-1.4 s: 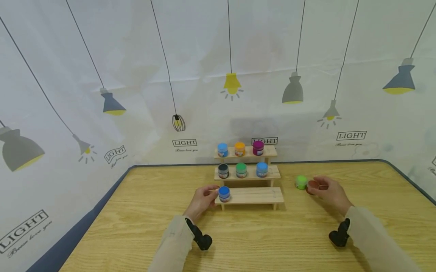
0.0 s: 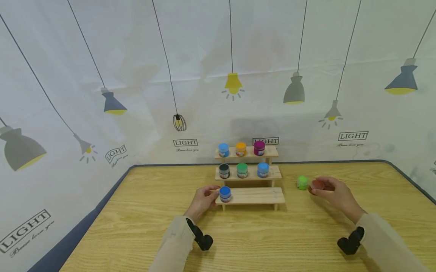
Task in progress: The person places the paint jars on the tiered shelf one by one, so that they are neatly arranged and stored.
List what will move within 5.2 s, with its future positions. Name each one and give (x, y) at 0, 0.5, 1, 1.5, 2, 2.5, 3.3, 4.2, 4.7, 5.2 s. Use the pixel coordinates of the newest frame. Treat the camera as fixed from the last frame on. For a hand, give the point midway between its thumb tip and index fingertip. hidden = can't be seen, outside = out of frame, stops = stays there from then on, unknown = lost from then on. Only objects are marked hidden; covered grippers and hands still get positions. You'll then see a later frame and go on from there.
red-brown paint jar: (317, 187) (299, 191) (277, 194) (259, 192) (250, 193) (245, 193) stops
right hand: (309, 181) (294, 186) (273, 189) (256, 188) (247, 188) (242, 187) (242, 188) (263, 189) (284, 182) (297, 173)

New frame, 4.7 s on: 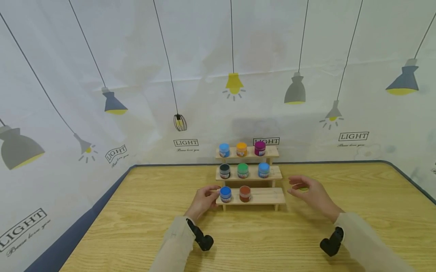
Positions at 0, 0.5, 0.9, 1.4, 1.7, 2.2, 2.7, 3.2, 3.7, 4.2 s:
lime green paint jar: (303, 183) (303, 183) (303, 183) (303, 183) (302, 183) (302, 182) (300, 183) (294, 186) (283, 189) (274, 191)
right hand: (285, 182) (298, 174) (301, 174) (299, 178) (299, 178) (298, 178) (295, 178) (290, 181) (280, 183) (271, 186)

